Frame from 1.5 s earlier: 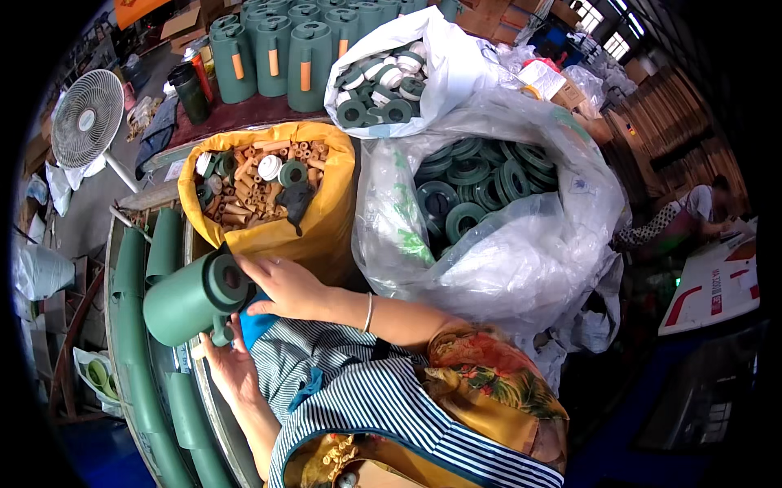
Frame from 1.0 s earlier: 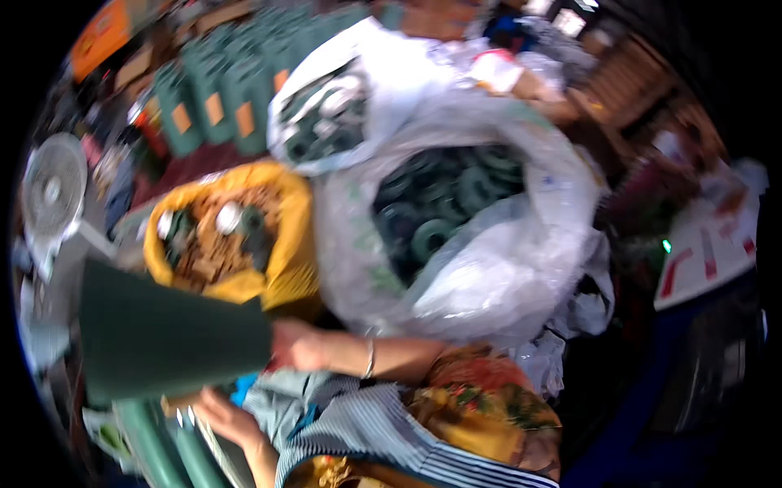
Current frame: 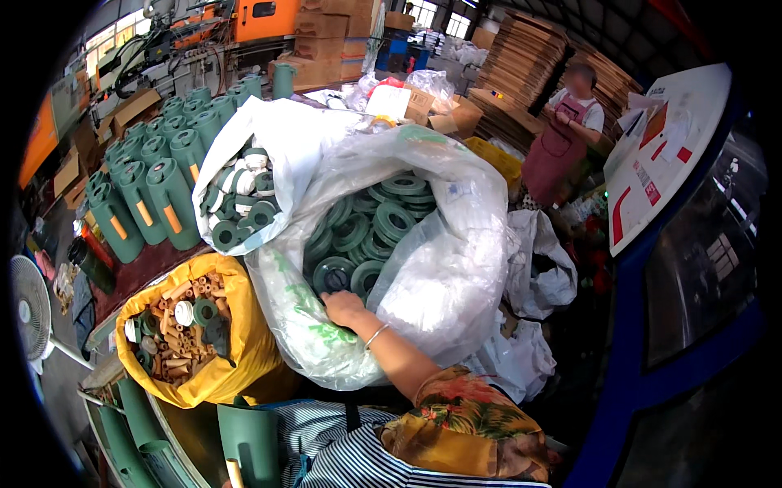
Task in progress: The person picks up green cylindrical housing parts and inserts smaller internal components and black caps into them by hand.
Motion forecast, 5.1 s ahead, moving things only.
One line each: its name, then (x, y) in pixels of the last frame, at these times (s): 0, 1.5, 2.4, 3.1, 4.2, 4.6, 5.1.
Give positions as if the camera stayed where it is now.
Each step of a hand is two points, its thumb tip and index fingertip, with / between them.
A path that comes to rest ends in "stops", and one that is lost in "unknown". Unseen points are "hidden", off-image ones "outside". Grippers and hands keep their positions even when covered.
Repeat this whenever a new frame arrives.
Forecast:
green jug with wooden handle: (250, 445) (246, 456) (249, 461) (270, 460) (134, 261) (144, 225) (144, 222)
left hand: (191, 442)/(163, 431) (240, 469)/(216, 449) outside/(209, 483) (259, 485)/(248, 465) (274, 460)/(262, 457) outside outside
right hand: (327, 306)/(325, 298) (250, 429)/(225, 433) (237, 397)/(223, 402) (241, 456)/(218, 451) (134, 255)/(133, 241) (141, 217)/(142, 204) (157, 255)/(154, 225)

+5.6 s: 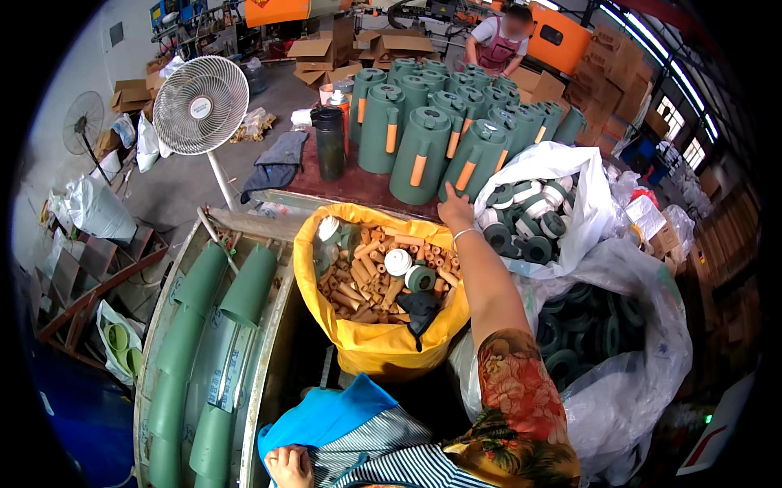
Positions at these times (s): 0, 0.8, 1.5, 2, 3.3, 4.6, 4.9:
left hand: (307, 456)/(304, 452) (298, 435)/(287, 432) (322, 470)/(291, 465) (334, 478)/(311, 474) outside outside outside
right hand: (442, 206)/(449, 183) (355, 379)/(356, 367) (351, 397)/(343, 378) (306, 385)/(307, 379) outside outside outside

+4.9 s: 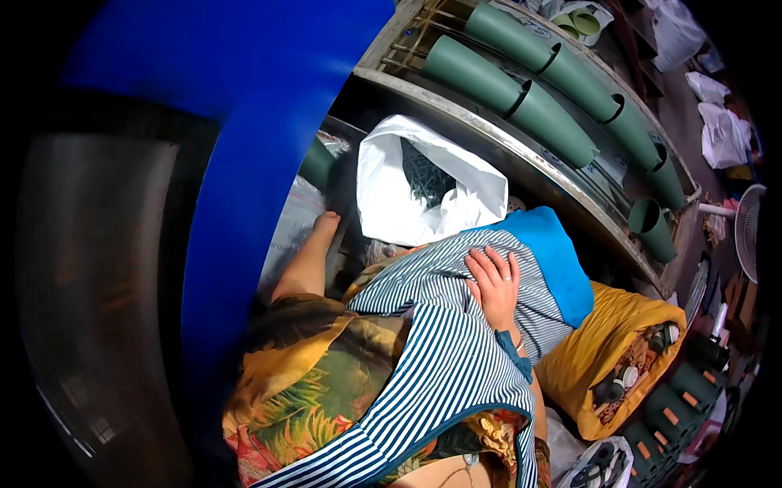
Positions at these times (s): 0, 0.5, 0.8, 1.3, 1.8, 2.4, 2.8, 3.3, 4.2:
green cylindrical jug housing: (318, 162) (320, 146) (311, 161) (295, 187) (441, 178) (449, 194) (428, 202) (527, 174) (625, 192)
left hand: (340, 218)/(336, 214) (314, 148)/(308, 144) (336, 127)/(325, 123) (286, 164)/(287, 169) (411, 132)/(417, 144) (410, 169)/(438, 174) (412, 182)/(441, 191) (438, 113)/(468, 121) (610, 170)/(600, 154)
right hand: (467, 284)/(470, 262) (467, 299)/(475, 271) (471, 280)/(481, 260) (470, 258)/(479, 234) (450, 240)/(461, 201) (437, 235)/(455, 203) (423, 246)/(428, 212) (534, 221)/(561, 207) (553, 330)/(564, 327)

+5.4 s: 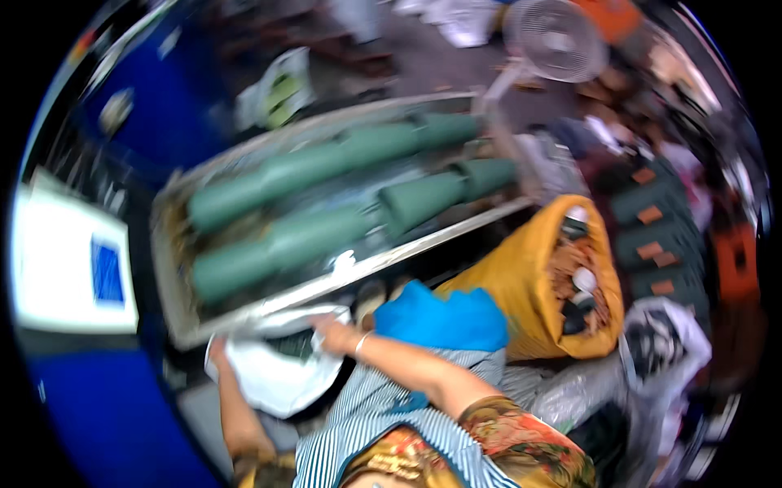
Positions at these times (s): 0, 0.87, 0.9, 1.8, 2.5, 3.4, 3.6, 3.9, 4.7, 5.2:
green cylindrical jug housing: (315, 234) (315, 234) (315, 234) (310, 193) (307, 239) (315, 245) (313, 250) (323, 244) (465, 220) (513, 226)
black and purple cloth: (573, 317) (573, 317) (573, 317) (573, 317) (573, 317) (573, 317) (566, 309) (602, 308) (449, 260) (503, 244)
white sack of green plastic scraps: (281, 360) (298, 361) stops
left hand: (220, 335)/(223, 330) (277, 316)/(270, 307) (296, 304)/(291, 293) (308, 170)/(294, 157) (305, 190)/(281, 193) (326, 203)/(303, 196) (338, 201)/(311, 187) (348, 204)/(324, 196) (376, 279)/(366, 232) (457, 326)/(424, 286)
right hand: (323, 344)/(307, 317) (452, 297)/(456, 273) (486, 291)/(493, 268) (626, 344)/(631, 333) (612, 351)/(619, 344) (605, 298)/(599, 297) (559, 314)/(562, 312) (620, 311)/(613, 304) (392, 326)/(418, 271) (438, 338)/(453, 273)

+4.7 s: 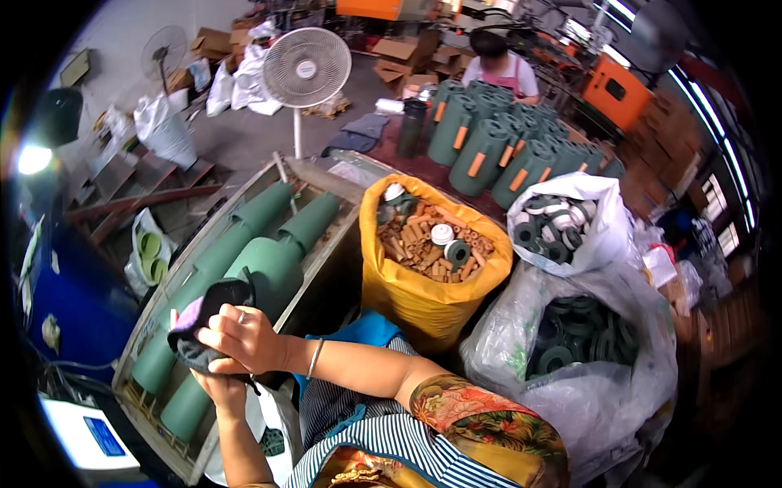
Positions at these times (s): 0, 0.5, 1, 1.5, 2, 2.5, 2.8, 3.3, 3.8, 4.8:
green cylindrical jug housing: (254, 283) (274, 267) (254, 281) (230, 267) (294, 310) (283, 295) (269, 325) (337, 374) (361, 352) (366, 362)
black and purple cloth: (210, 320) (238, 291) (278, 236) (270, 324) (295, 227) (344, 255) (346, 293) (398, 341) (464, 276) (472, 277)
left hand: (219, 351)/(198, 328) (237, 353)/(219, 340) (291, 355)/(271, 343) (200, 347)/(208, 329) (249, 351)/(261, 339) (300, 388)/(284, 378) (237, 415)/(227, 388) (267, 342)/(284, 350) (318, 354)/(316, 349) (293, 369)/(314, 372)
right hand: (212, 370)/(205, 334) (255, 366)/(231, 324) (276, 234)/(304, 205) (272, 302)/(242, 302) (324, 244)/(293, 238) (349, 249)/(311, 237) (334, 288)/(330, 293) (389, 324)/(373, 326) (439, 262)/(433, 259) (332, 395)/(339, 388)

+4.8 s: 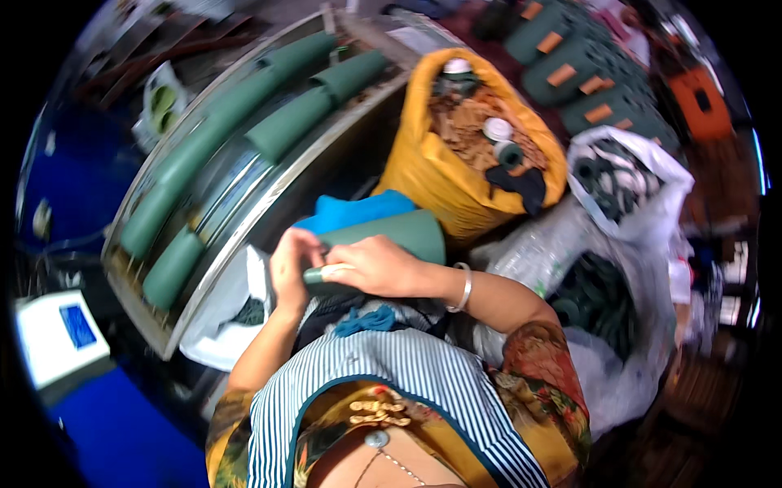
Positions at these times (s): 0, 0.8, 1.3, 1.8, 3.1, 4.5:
green cylindrical jug housing: (379, 244) (316, 151) (299, 189) (309, 213) (316, 277) (363, 212)
wooden handle tube: (340, 271) (267, 188) (243, 191) (245, 213) (288, 205) (311, 194)
green base ring: hidden hidden (571, 285) (529, 191) (383, 268) (422, 181)
black round cap: hidden (570, 285) (569, 278) (528, 182) (396, 267) hidden
left hand: (290, 238)/(315, 244) (278, 203)/(282, 197) (239, 217)/(236, 207) (238, 239)/(236, 233) (258, 209)/(275, 227) (301, 220)/(291, 200)
right hand: (330, 278)/(339, 270) (573, 277)/(585, 276) (563, 288)/(578, 282) (527, 193)/(535, 167) (413, 354)/(381, 318) (485, 141)/(507, 134)

